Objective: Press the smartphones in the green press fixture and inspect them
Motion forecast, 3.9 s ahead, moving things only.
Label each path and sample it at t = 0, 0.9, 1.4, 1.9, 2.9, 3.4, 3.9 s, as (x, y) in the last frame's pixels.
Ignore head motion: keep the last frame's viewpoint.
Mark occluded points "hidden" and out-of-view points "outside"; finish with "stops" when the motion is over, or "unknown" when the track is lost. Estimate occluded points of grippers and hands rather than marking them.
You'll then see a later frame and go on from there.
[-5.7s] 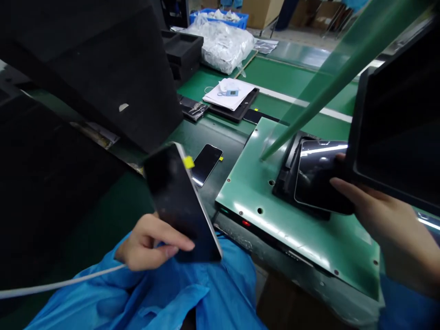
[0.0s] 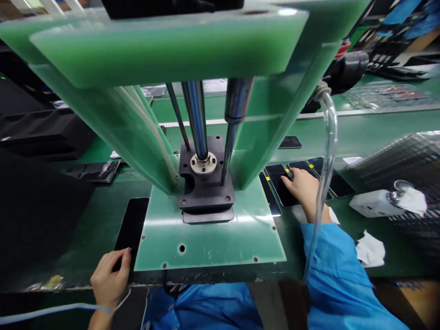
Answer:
black smartphone with yellow tab: (302, 178) hidden hidden hidden (301, 243) stops
black smartphone with yellow tab: hidden hidden (305, 184) (305, 184) (305, 180) (310, 181) (362, 209)

